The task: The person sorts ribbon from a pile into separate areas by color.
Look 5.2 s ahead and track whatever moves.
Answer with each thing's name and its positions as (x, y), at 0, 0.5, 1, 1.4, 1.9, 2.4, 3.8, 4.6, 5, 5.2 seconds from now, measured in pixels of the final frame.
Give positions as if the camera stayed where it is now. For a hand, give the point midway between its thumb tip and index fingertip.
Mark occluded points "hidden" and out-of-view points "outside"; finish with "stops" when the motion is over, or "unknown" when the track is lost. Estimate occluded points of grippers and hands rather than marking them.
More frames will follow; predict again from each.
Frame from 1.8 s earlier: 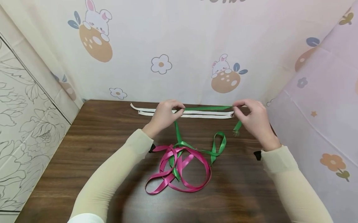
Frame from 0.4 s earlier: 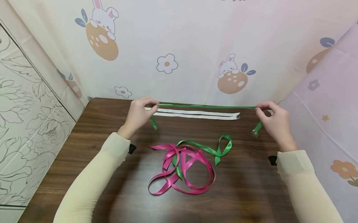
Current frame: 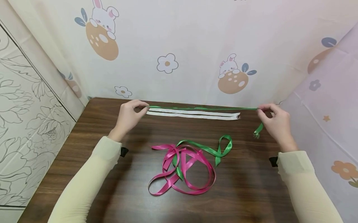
green satin ribbon: (199, 108) (195, 112) (192, 115) (191, 118) (191, 122) stops
left hand: (153, 107) (145, 109) (138, 111) (139, 114) (141, 116) (142, 116) (141, 117) (146, 115) (155, 116) (160, 117)
right hand: (266, 109) (262, 113) (260, 116) (255, 119) (251, 122) (249, 124) (251, 125) (251, 122) (246, 124) (243, 126)

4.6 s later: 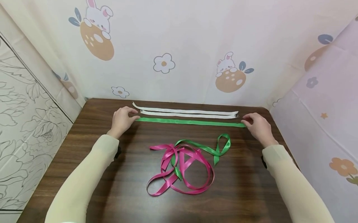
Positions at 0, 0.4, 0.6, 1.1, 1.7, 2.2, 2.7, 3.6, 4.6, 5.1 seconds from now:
green satin ribbon: (208, 149) (208, 149) (208, 149) (208, 149) (208, 149) (208, 149) (204, 148) (202, 144) (207, 124) (206, 119)
left hand: (143, 115) (153, 116) (158, 117) (167, 122) (181, 131) (188, 138) (188, 142) (187, 140) (188, 124) (180, 117)
right hand: (249, 120) (243, 123) (241, 125) (236, 131) (225, 136) (217, 144) (213, 149) (217, 146) (230, 125) (234, 121)

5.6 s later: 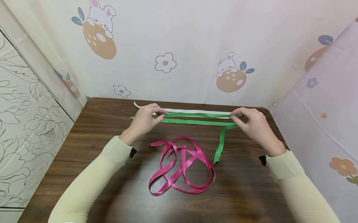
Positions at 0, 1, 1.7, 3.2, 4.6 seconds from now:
green satin ribbon: (204, 115) (197, 118) (193, 122) (190, 126) (189, 126)
left hand: (170, 115) (144, 111) (130, 112) (133, 120) (131, 119)
right hand: (237, 118) (237, 122) (242, 128) (255, 128) (258, 127)

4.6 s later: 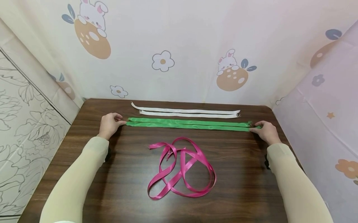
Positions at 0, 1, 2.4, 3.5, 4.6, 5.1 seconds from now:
pink satin ribbon: (201, 153) (201, 153) (201, 153) (201, 153) (189, 157) (188, 153)
left hand: (128, 120) (139, 116) (176, 134) (180, 146) (167, 155) (161, 151)
right hand: (260, 127) (261, 118) (216, 138) (209, 161) (213, 162) (220, 157)

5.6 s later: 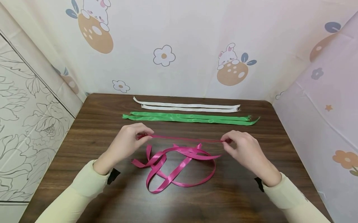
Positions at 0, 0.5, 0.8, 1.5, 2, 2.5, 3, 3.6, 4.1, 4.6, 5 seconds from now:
pink satin ribbon: (191, 140) (192, 133) (190, 131) (189, 128) (190, 129) stops
left hand: (158, 138) (146, 132) (141, 129) (136, 124) (139, 125) (141, 126) (140, 127) (136, 125) (135, 122) (144, 125) (157, 129)
right hand: (229, 143) (239, 139) (245, 136) (254, 132) (253, 132) (249, 134) (250, 132) (253, 132) (258, 129) (249, 130) (240, 135)

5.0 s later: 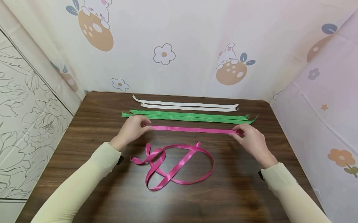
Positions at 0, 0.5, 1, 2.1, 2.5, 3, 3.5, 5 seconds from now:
pink satin ribbon: (213, 161) (213, 161) (213, 161) (207, 153) (207, 145) (205, 134) (203, 131) (191, 129)
pink satin ribbon: (157, 188) (157, 188) (157, 188) (157, 188) (157, 188) (161, 188) (168, 187) (181, 179)
left hand: (157, 127) (172, 135) (177, 144) (174, 145) (173, 138) (170, 128) (161, 123) (123, 123)
right hand: (238, 133) (226, 141) (218, 150) (216, 156) (219, 149) (226, 139) (233, 138) (243, 134)

